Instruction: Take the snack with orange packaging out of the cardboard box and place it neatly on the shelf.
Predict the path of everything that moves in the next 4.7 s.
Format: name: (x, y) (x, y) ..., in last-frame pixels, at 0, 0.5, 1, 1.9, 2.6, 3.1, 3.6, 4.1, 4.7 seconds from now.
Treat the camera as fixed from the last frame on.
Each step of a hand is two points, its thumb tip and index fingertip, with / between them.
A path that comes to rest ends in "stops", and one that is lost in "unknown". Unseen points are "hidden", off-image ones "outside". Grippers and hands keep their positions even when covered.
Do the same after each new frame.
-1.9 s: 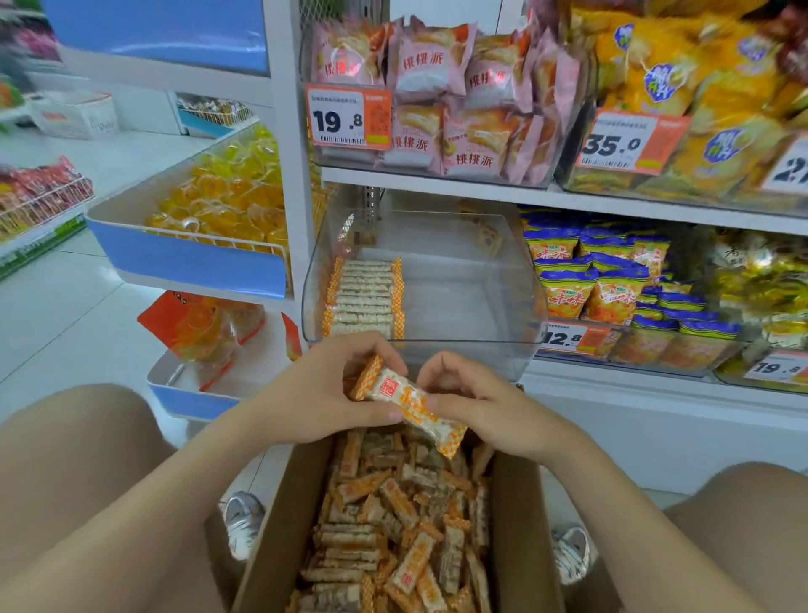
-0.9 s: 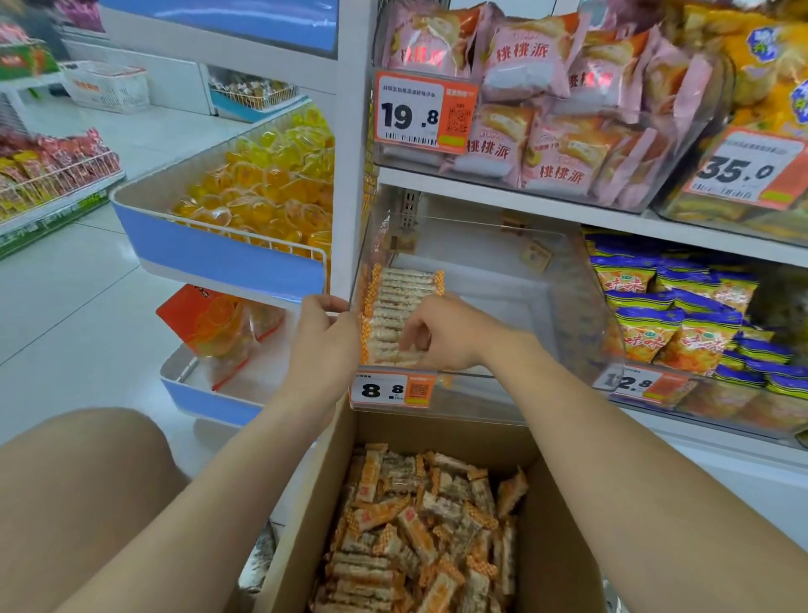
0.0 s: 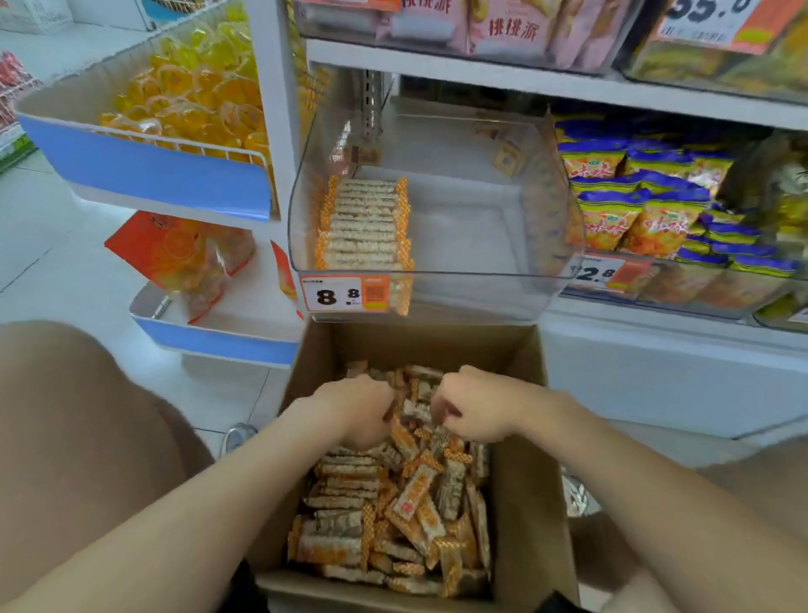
bunch of orange-and-white snack bars: hidden hidden (409, 471) (416, 384) (441, 210) (370, 266) (372, 270) (372, 277) (366, 275)
left hand: (391, 417)/(387, 415) (354, 467)/(365, 452) (357, 496)/(361, 476) (391, 365)/(408, 384) (307, 207)/(334, 180) (298, 225)/(325, 202) (299, 232)/(327, 213) (300, 234)/(329, 214) (295, 232)/(302, 191)
right hand: (449, 411)/(443, 425) (442, 484)/(421, 483) (419, 473)/(420, 459) (452, 378)/(446, 369) (460, 228)/(458, 204) (377, 264)/(375, 269) (385, 266)/(410, 258) (384, 285)/(393, 268) (372, 268)/(417, 251)

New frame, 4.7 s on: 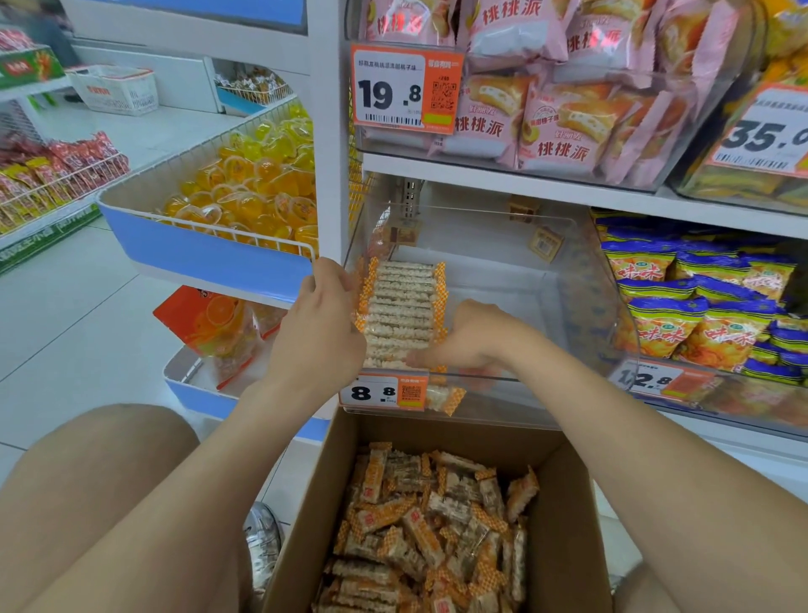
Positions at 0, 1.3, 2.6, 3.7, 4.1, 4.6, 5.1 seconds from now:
bunch of orange-and-white snack bars: hidden hidden hidden (476, 473) (467, 472) (469, 436) (490, 285)
left hand: (336, 326)/(346, 287) (343, 332)/(344, 269) (385, 567)/(416, 539) (452, 502)/(455, 467) (455, 507)/(470, 458) (483, 459)/(493, 424) (463, 326)/(463, 328)
right hand: (409, 362)/(457, 346) (414, 308)/(433, 280) outside (496, 511)/(506, 482) (485, 523)/(493, 482) (512, 472)/(495, 424) (511, 306)/(512, 269)

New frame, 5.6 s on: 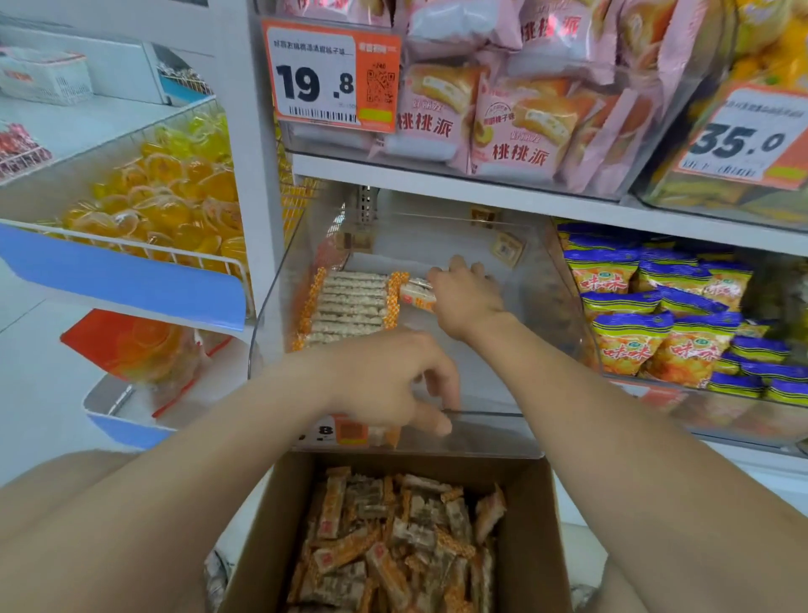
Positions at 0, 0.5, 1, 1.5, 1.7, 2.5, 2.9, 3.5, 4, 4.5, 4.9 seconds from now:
bunch of orange-and-white snack bars: hidden hidden hidden hidden hidden (379, 547) (389, 528) (401, 518) (426, 497) (424, 429) (456, 294)
left hand: (455, 426)/(451, 410) (392, 381)/(387, 335) (397, 350)/(392, 331) (388, 549)/(382, 561) (349, 517)/(366, 514) (329, 550)/(339, 487) (359, 556)/(359, 503) (398, 541)/(389, 523) (418, 571)/(423, 474) (430, 452)/(443, 398) (407, 337)/(398, 282)
right hand: (447, 304)/(439, 280) (445, 295)/(444, 279) (444, 286)/(452, 291) (441, 552)/(460, 572) (441, 540)/(440, 550) outside/(378, 582) (388, 554)/(411, 509) (415, 563)/(425, 508) (433, 551)/(424, 470) (471, 470)/(452, 384) (482, 314)/(483, 278)

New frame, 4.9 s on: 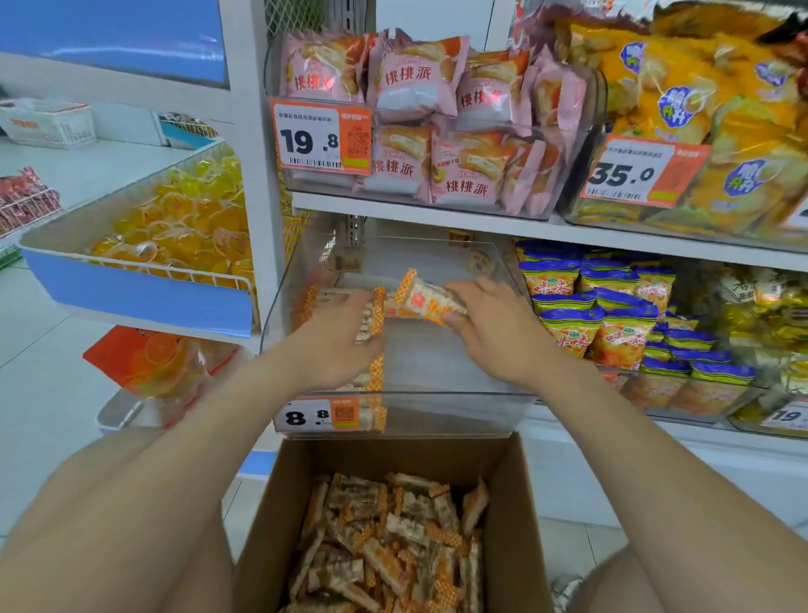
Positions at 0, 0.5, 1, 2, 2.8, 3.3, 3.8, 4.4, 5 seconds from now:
bunch of orange-and-white snack bars: (429, 301) (408, 318) stops
bunch of orange-and-white snack bars: hidden hidden hidden hidden hidden hidden (410, 534) (410, 522) (438, 424)
left hand: (387, 335)/(379, 292) (389, 355)/(375, 308) (385, 361)/(371, 313) (395, 349)/(396, 354) (342, 594)/(368, 558) (335, 598)/(351, 583) (358, 554)/(361, 538) (390, 550)/(408, 474) (423, 427)/(446, 380)
right hand: (448, 314)/(449, 286) (420, 324)/(418, 306) (419, 330)/(423, 289) (421, 375)/(422, 386) outside outside (442, 525)/(439, 504) (430, 519)/(413, 509) (450, 413)/(441, 400)

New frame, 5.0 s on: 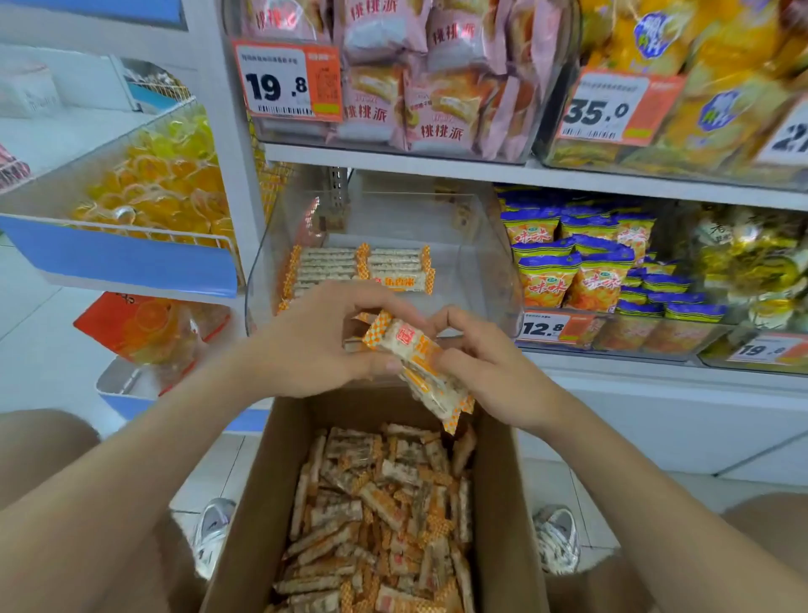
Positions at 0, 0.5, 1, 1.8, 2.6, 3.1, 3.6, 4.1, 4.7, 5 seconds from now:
bunch of orange-and-white snack bars: (418, 364) (404, 281) (396, 289) stops
bunch of orange-and-white snack bars: hidden hidden hidden hidden hidden hidden (375, 512) (395, 489) (395, 471) (403, 375)
left hand: (402, 366)/(423, 321) (375, 316)/(373, 285) (371, 326)/(359, 302) (373, 292)/(369, 296) (369, 491)/(372, 487) (349, 527)/(375, 498) (357, 520)/(358, 495) (389, 509)/(379, 491) (406, 463)/(397, 455) (406, 370)/(390, 338)
right hand: (427, 351)/(420, 341) (424, 291)/(416, 272) (420, 294)/(416, 262) (420, 286)/(399, 285) (430, 513)/(421, 512) outside/(414, 599) (400, 576)/(398, 576) (410, 491)/(413, 469) (391, 492)/(396, 439) (406, 386)/(406, 357)

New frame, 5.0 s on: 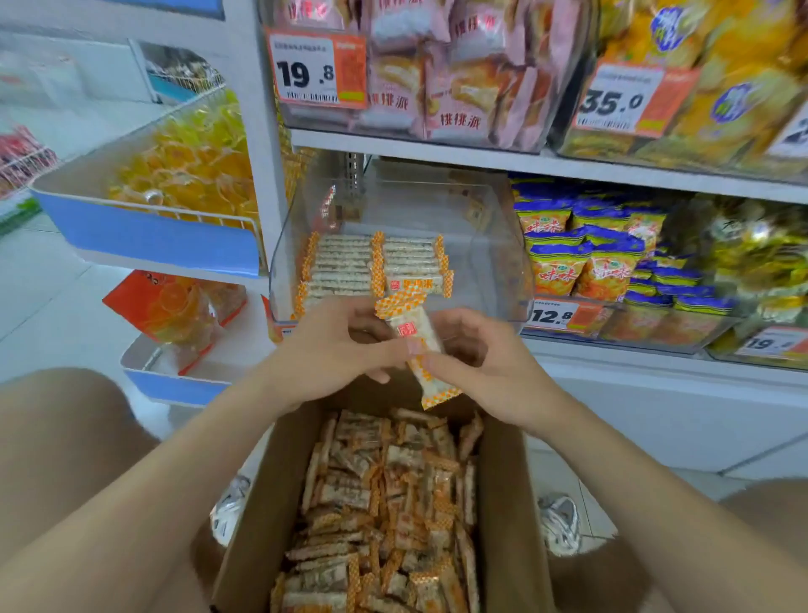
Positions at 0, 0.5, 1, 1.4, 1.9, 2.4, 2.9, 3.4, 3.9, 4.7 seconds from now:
bunch of orange-and-white snack bars: (418, 346) (419, 293) (408, 294) (409, 296) (415, 299) (415, 299) (415, 299) (415, 299) (415, 299) hidden
bunch of orange-and-white snack bars: hidden hidden hidden hidden hidden hidden hidden (418, 472) (425, 423) (427, 321)
left hand: (421, 342)/(407, 313) (380, 299)/(375, 280) (387, 298)/(377, 291) (383, 299)/(367, 289) (398, 422)/(393, 422) (355, 538)/(368, 527) (365, 587)/(372, 571) (387, 470)/(387, 480) (384, 415)/(403, 417) (406, 314)/(404, 284)
right hand: (420, 359)/(421, 332) (432, 301)/(425, 275) (422, 298)/(428, 259) (411, 309)/(435, 262) (406, 415)/(403, 427) (436, 546)/(437, 555) (444, 552)/(436, 556) (441, 466)/(442, 444) (460, 407)/(449, 388) (432, 338)/(427, 300)

